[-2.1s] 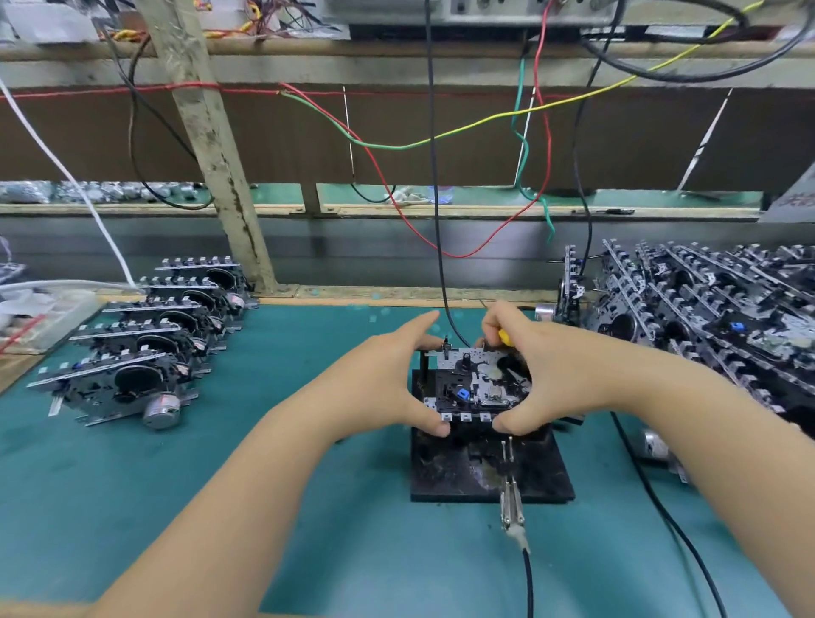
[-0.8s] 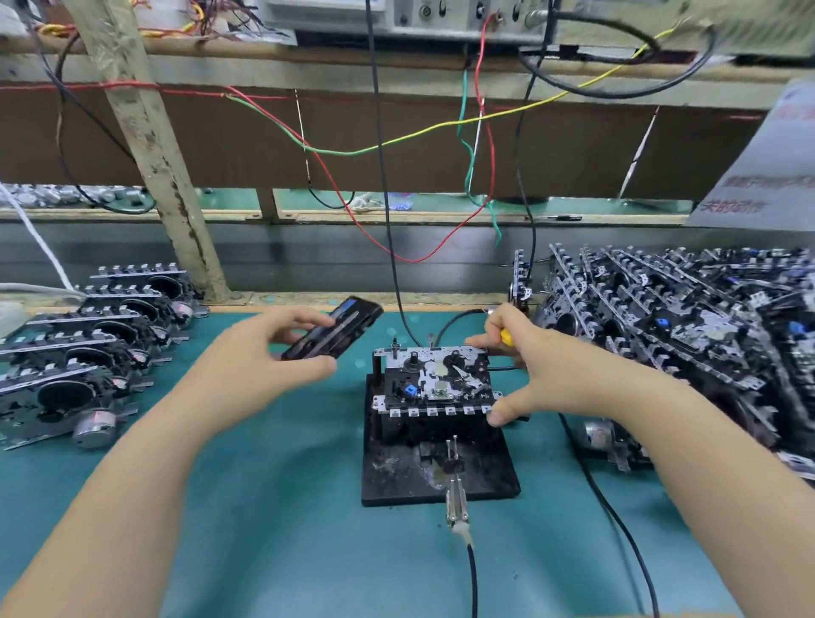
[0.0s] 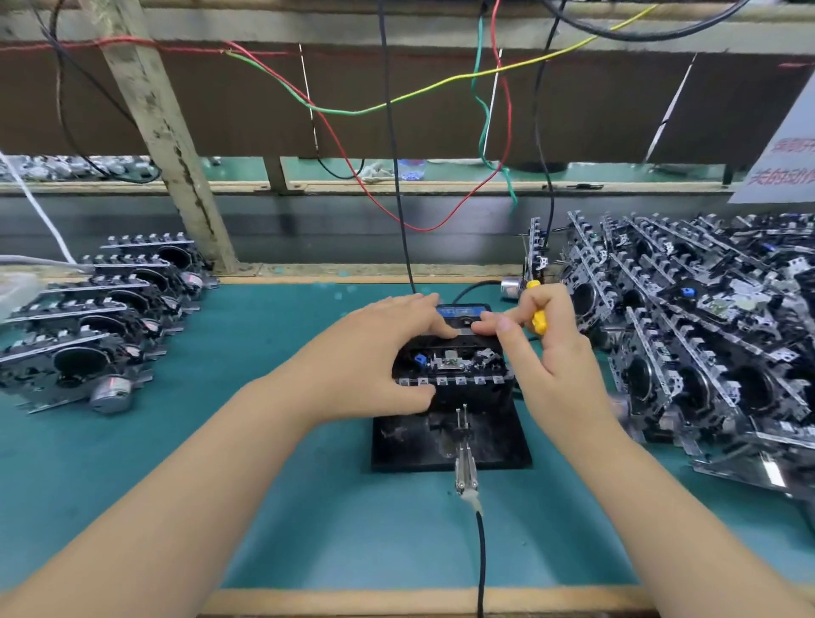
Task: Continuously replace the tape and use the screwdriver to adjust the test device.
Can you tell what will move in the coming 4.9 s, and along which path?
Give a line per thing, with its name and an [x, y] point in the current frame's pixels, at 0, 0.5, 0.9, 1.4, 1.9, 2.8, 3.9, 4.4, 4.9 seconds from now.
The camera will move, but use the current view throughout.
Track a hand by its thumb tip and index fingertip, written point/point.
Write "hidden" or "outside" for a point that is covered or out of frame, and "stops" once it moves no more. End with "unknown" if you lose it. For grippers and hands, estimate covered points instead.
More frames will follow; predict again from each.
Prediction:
yellow screwdriver: [537, 313] [539, 319] [543, 324] [531, 323] [518, 323] [480, 281] [473, 277] [466, 276] [464, 279]
black cassette tape with blue label: [456, 322] [443, 326] [442, 324] [442, 319] [442, 314] [440, 325] stops
metal test probe with black cable: [466, 468] [466, 468] [465, 405] [463, 400] [460, 393] [464, 405] stops
left hand: [430, 391]/[457, 334] [445, 438]/[445, 343] [467, 411]/[445, 343] unknown
right hand: [500, 316]/[517, 321] [505, 324]/[518, 324] [511, 337]/[519, 329] unknown

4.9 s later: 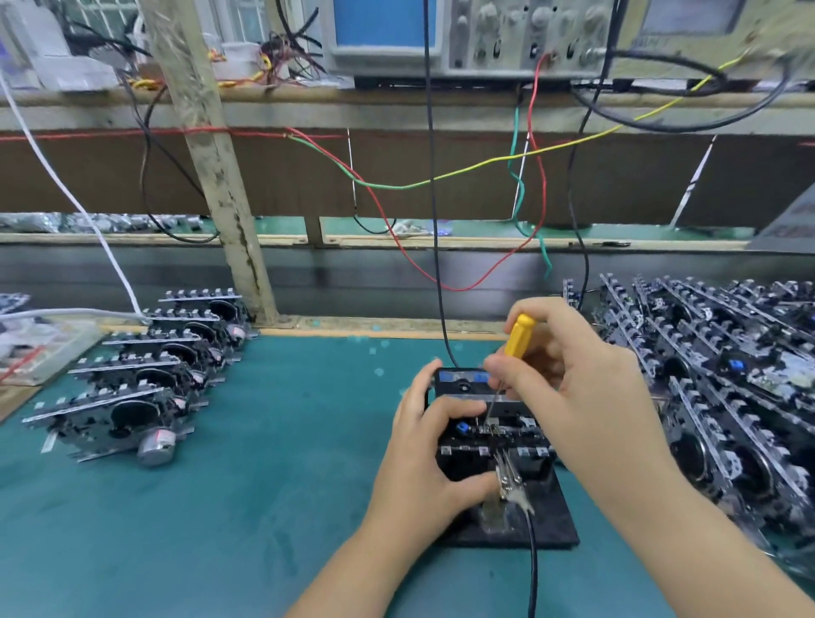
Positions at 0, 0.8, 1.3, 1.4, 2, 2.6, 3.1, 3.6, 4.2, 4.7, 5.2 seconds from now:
yellow screwdriver: [512, 354] [501, 342] [507, 349] [513, 352] [516, 355] [553, 385] [595, 416] [590, 432] stops
black cassette tape with blue label: [478, 390] [475, 387] [483, 387] [486, 388] [486, 388] [492, 386] [500, 389] stops
right hand: [487, 360]/[507, 332] [471, 353]/[488, 345] [499, 342]/[475, 312] [506, 348]/[489, 327] [506, 350]/[491, 327] [543, 374]/[523, 394] [554, 395]/[552, 400] [535, 444]/[563, 419] [542, 445]/[565, 424] [543, 444]/[564, 426] [537, 455]/[569, 430]

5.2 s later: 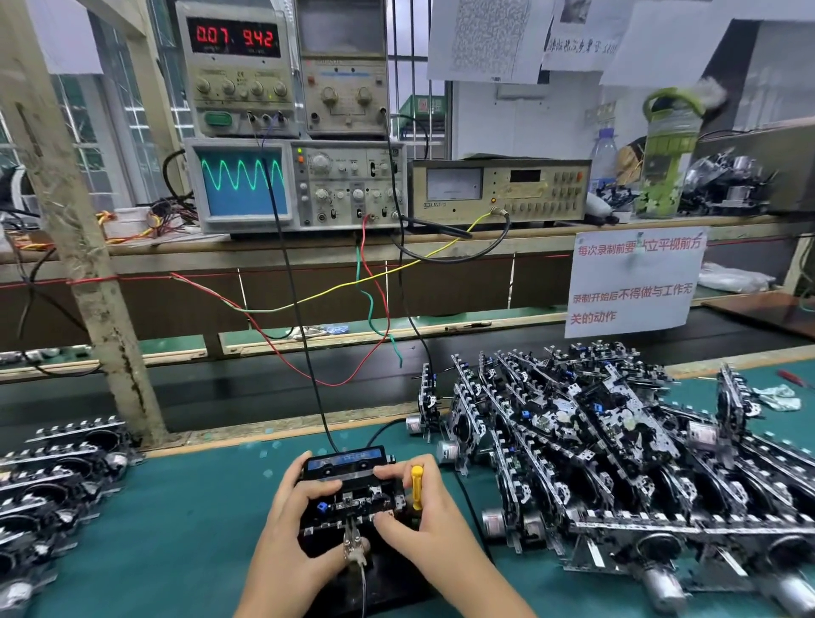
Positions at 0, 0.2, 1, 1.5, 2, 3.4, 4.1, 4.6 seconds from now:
yellow screwdriver: [416, 491] [416, 490] [418, 491] [415, 491] [417, 490] [526, 377] [760, 324] [768, 292]
black cassette tape with blue label: [346, 468] [348, 468] [347, 468] [348, 470] [356, 470] [225, 553] stops
cassette deck mechanism: [352, 503] [352, 503] [352, 503] [352, 503] [352, 503] [469, 428] [694, 340] [699, 320]
metal test probe with black cable: [355, 545] [355, 545] [356, 545] [354, 545] [358, 609] stops
left hand: [368, 550]/[347, 493] [368, 548]/[347, 491] [369, 549]/[348, 491] [360, 551]/[343, 486] [364, 487]/[339, 467] [453, 426]/[440, 378] [684, 313]/[715, 321] [661, 285]/[677, 302]
right hand: [377, 515]/[399, 489] [375, 519]/[392, 483] [377, 520]/[398, 490] [373, 517]/[393, 488] [376, 533]/[388, 472] [461, 397]/[510, 386] [688, 319]/[736, 326] [694, 292]/[745, 296]

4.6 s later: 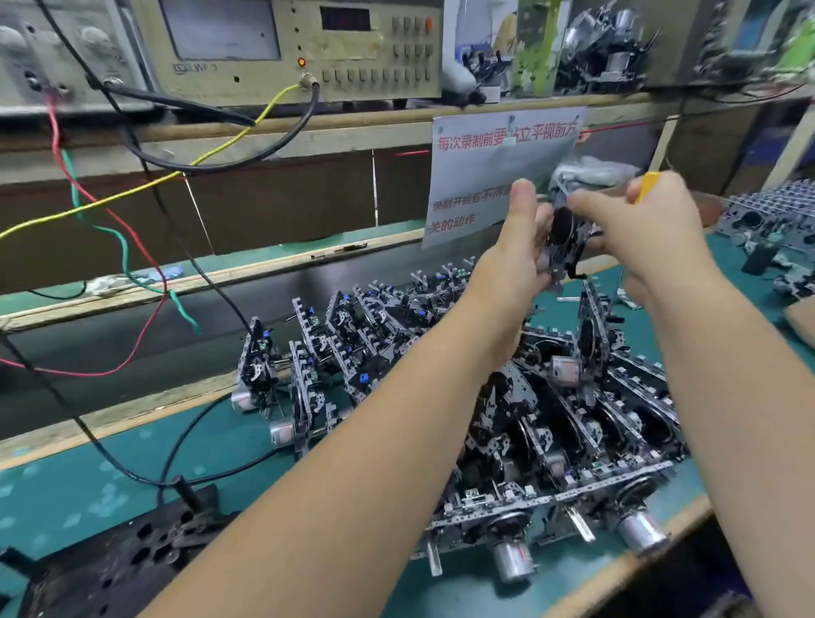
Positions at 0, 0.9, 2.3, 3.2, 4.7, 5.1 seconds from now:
yellow screwdriver: [647, 189] [616, 231] outside outside [130, 485] [145, 475]
left hand: [520, 188]/[544, 209] [542, 180]/[538, 231] outside outside outside/[20, 485] outside/[23, 488]
right hand: [564, 193]/[621, 195] [591, 251]/[613, 264] outside outside [137, 612]/[126, 503] [150, 595]/[143, 490]

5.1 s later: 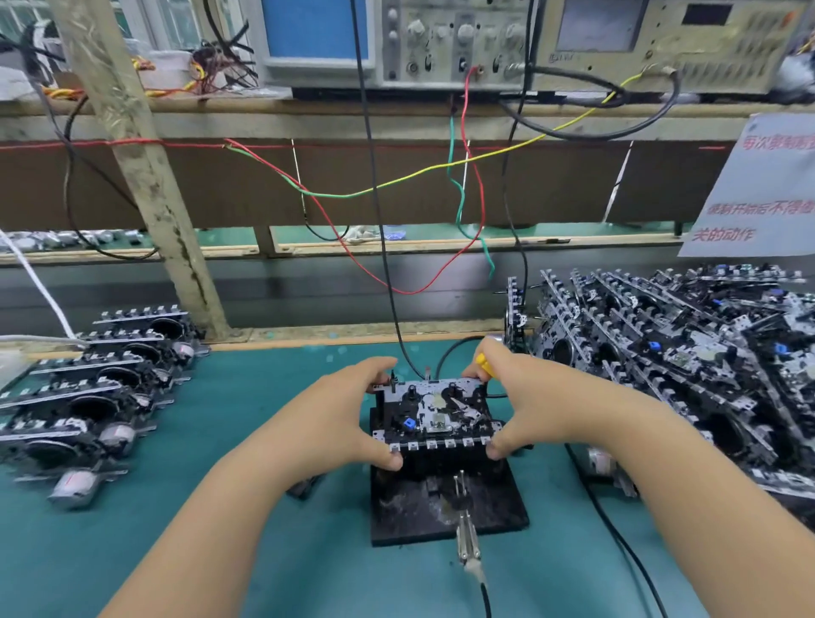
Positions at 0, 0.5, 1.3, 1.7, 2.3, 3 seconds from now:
yellow screwdriver: [485, 366] [496, 373] [518, 385] [499, 387] [713, 263] [501, 386]
left hand: [398, 461]/[398, 351] [406, 467]/[399, 348] [418, 461]/[422, 390] [420, 461]/[412, 395] [425, 463]/[404, 385] [427, 455]/[418, 401]
right hand: [484, 452]/[479, 377] [486, 459]/[486, 387] [472, 423]/[496, 389] [452, 414]/[484, 400] [587, 275]/[582, 284] [464, 404]/[489, 398]

